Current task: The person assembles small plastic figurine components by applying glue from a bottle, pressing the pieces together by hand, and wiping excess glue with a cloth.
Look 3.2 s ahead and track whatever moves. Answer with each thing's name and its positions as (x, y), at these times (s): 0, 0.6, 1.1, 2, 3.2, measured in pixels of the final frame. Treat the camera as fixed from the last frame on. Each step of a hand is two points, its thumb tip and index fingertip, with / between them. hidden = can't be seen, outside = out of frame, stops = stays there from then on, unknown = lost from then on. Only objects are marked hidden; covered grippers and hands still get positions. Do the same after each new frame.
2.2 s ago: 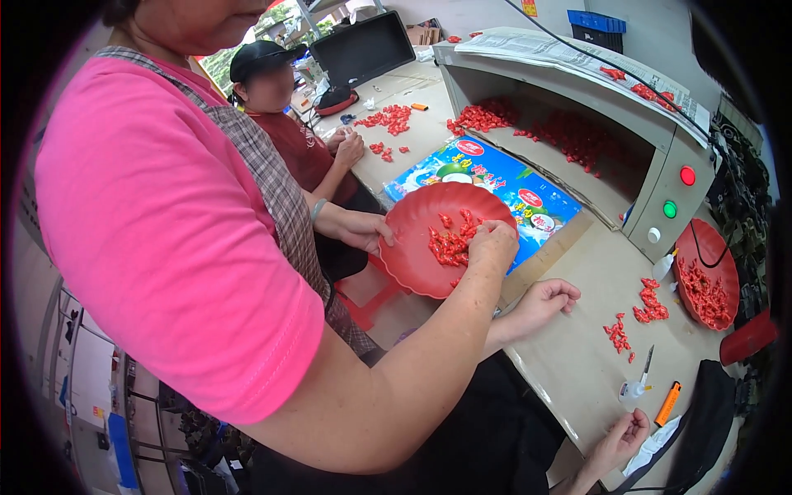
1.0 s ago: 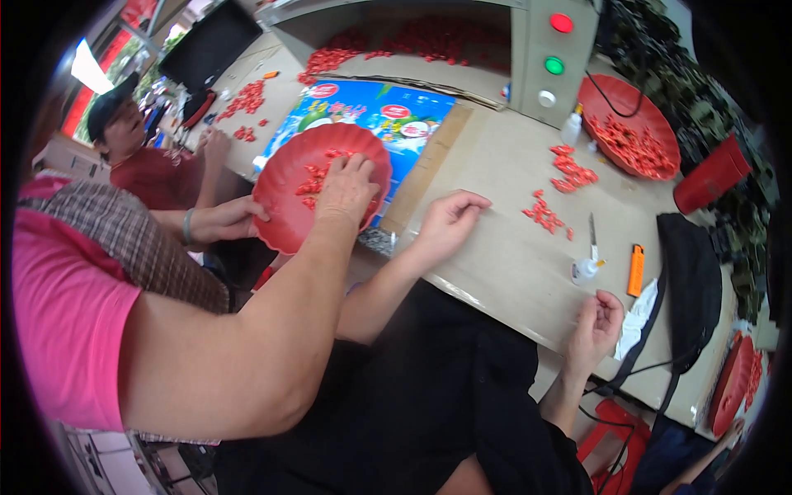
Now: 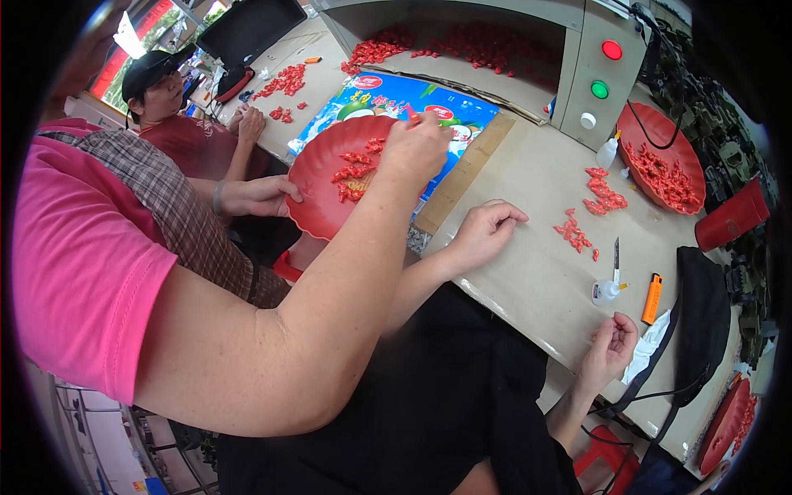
white glue bottle with yellow nozzle: (604, 291) (604, 291) (604, 291) (604, 291) (619, 298)
red plastic figurine body: hidden hidden hidden (500, 201) (549, 251)
left hand: (513, 224)/(523, 222) (508, 229)/(517, 230) (509, 229)/(520, 230) (498, 210)/(496, 197) (551, 266)/(554, 241)

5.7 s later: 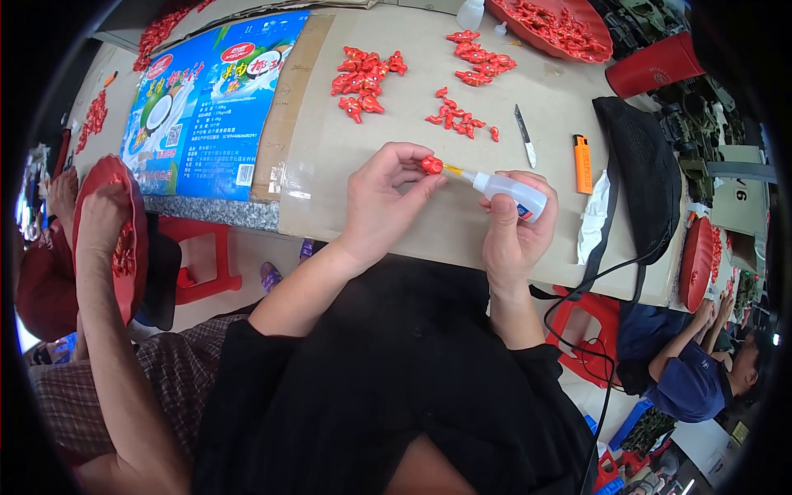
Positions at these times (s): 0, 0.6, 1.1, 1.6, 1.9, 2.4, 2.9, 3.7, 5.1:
white wiping cloth: (594, 217) (594, 217) (594, 217) (594, 217) (594, 217) (594, 217) (594, 217) (594, 217) (593, 194)

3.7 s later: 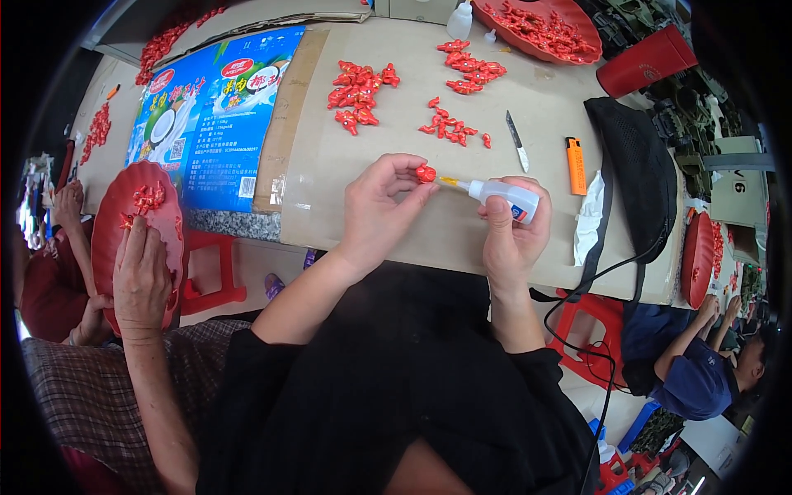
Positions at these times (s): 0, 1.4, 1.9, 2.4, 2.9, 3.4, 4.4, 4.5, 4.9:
white wiping cloth: (589, 218) (594, 201) (463, 277) (439, 260) (436, 245) (440, 247) stops
red plastic figurine body: hidden (427, 167) (425, 175) (412, 178) (419, 195) (421, 199) (424, 205) stops
right hand: (494, 199)/(509, 183) (581, 203)/(597, 193) (471, 213)/(463, 211) (438, 226)/(439, 218) (431, 215)/(430, 206) (433, 213)/(433, 207) stops

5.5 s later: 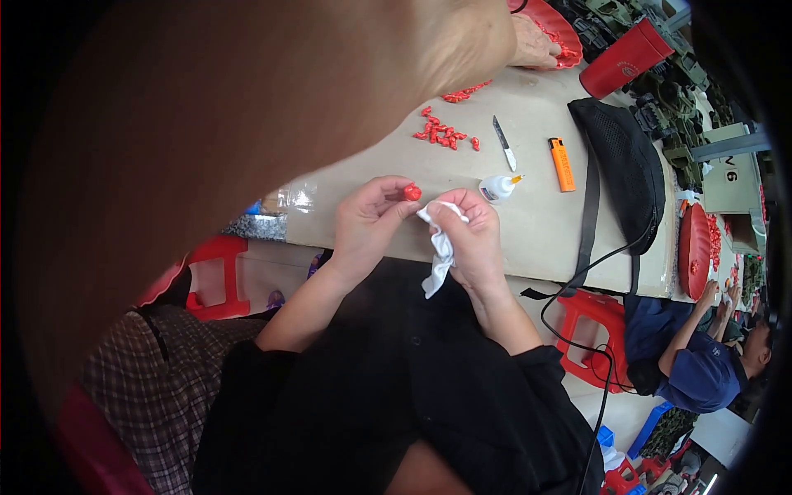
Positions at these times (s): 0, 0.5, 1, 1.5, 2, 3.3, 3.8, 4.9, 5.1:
white wiping cloth: (439, 247) (440, 248) (571, 192) stops
red plastic figurine body: (412, 192) (412, 191) (411, 186) (419, 186) (412, 189) (435, 227) (437, 230) stops
small red plastic figurine part: (475, 144) (475, 144) (475, 144) (475, 144) (534, 129) (449, 228) (448, 232) stops
left hand: (414, 205)/(413, 185) (414, 202)/(414, 183) (415, 203)/(414, 175) (418, 202)/(417, 179) (410, 205)/(409, 182) (423, 229)/(440, 215) (426, 231)/(445, 219) (428, 238)/(439, 221) (428, 240)/(440, 224)
right hand: (437, 206)/(438, 204) (437, 217)/(438, 213) (597, 182)/(591, 176) (493, 144)/(498, 136) (531, 134)/(534, 131) (459, 237)/(459, 228) (456, 240)/(455, 233) stops

